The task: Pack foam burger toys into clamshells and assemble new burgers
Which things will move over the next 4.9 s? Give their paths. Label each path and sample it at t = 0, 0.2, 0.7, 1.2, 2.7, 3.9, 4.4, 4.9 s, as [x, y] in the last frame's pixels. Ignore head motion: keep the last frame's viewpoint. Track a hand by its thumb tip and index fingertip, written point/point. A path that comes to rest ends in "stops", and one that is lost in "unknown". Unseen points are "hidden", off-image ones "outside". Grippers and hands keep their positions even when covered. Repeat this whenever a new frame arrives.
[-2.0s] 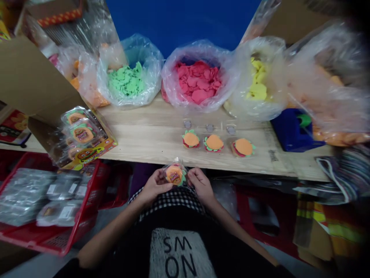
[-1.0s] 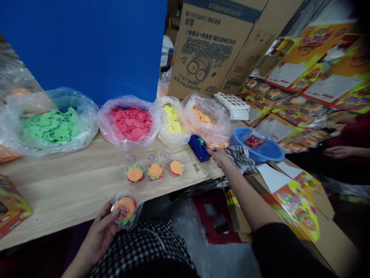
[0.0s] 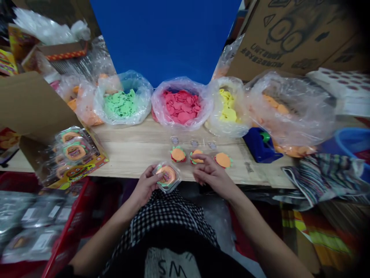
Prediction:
foam burger in clear clamshell: [167, 177] [164, 181] [159, 180] [150, 183] hidden [67, 126] stops
foam burger in clear clamshell: [178, 154] [178, 154] [178, 154] [178, 154] [178, 154] [172, 152] [169, 152] [159, 170]
left hand: [162, 175]/[161, 168] [159, 181]/[159, 171] [153, 180]/[152, 169] [140, 187]/[139, 174] [70, 121]/[73, 116] [168, 156]/[175, 149] [174, 154]/[170, 150] [160, 174]/[162, 165]
right hand: [194, 170]/[190, 158] [178, 173]/[173, 162] [178, 156]/[179, 151] [150, 173]/[155, 182] [156, 178]/[161, 185] [172, 165]/[170, 161] [174, 162]/[173, 165] unknown

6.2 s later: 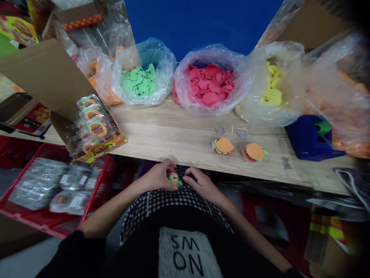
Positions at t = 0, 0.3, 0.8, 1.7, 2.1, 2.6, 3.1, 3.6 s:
foam burger in clear clamshell: [175, 180] [177, 189] [178, 193] [186, 185] [189, 168] [189, 162] [188, 159] [179, 159]
left hand: [179, 191]/[178, 171] [178, 191]/[178, 177] [176, 187]/[174, 186] [182, 187]/[180, 176] [189, 168]/[187, 161] [190, 160]/[185, 154] [186, 158]/[183, 151] [179, 160]/[177, 149]
right hand: [184, 179]/[185, 181] [181, 186]/[185, 191] [182, 191]/[189, 196] [190, 179]/[195, 187] [231, 161]/[225, 167] [346, 135]/[345, 144] [348, 150]/[345, 160] [246, 149]/[242, 141]

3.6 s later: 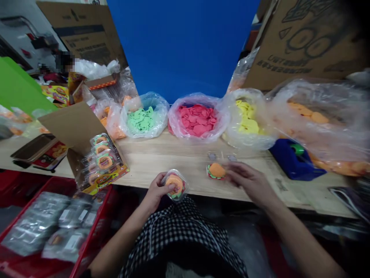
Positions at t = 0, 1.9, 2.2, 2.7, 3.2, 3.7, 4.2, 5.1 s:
foam burger in clear clamshell: [174, 185] [123, 197] [136, 193] [139, 189] [156, 214] [159, 221] [159, 216] [157, 216]
left hand: [175, 186]/[173, 176] [137, 206]/[137, 187] [141, 203]/[139, 182] [145, 202]/[141, 181] [158, 222]/[158, 207] [164, 216]/[166, 213] [161, 215]/[161, 207] [159, 218]/[161, 210]

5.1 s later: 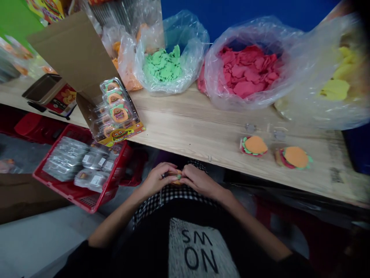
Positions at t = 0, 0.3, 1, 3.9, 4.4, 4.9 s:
foam burger in clear clamshell: [177, 179] [173, 180] [171, 175] [89, 99] stops
left hand: [177, 180]/[179, 173] [176, 175]/[178, 173] [172, 172]/[173, 174] [118, 80]/[118, 74] [255, 112]/[248, 113] [243, 135]/[254, 126]
right hand: [181, 180]/[184, 181] [175, 178]/[179, 179] [172, 175]/[175, 180] [211, 161]/[206, 164] [270, 162]/[256, 160] [269, 150]/[257, 150]

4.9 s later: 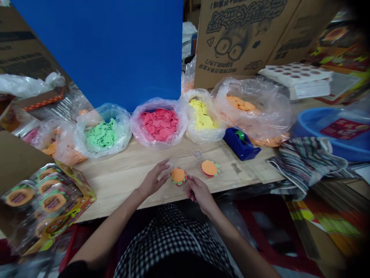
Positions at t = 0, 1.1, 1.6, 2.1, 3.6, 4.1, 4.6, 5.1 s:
foam burger in clear clamshell: [178, 175] hidden hidden [158, 226] [156, 246] [156, 221] [162, 239] [164, 246]

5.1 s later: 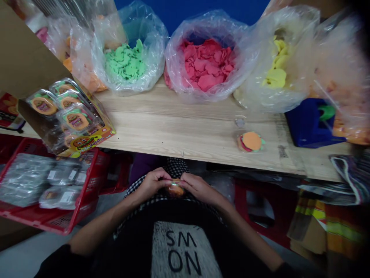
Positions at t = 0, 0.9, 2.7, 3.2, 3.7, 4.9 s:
foam burger in clear clamshell: [176, 188] [175, 169] [194, 152] [199, 147] [199, 146] [172, 140]
left hand: [172, 182]/[172, 182] [173, 175]/[171, 161] [198, 162]/[192, 140] [201, 149]/[193, 126] [202, 145]/[192, 125] [172, 142]/[163, 122]
right hand: [179, 183]/[186, 188] [194, 158]/[192, 169] [255, 142]/[249, 139] [350, 118]/[353, 127] [359, 130]/[349, 140] [208, 133]/[214, 126]

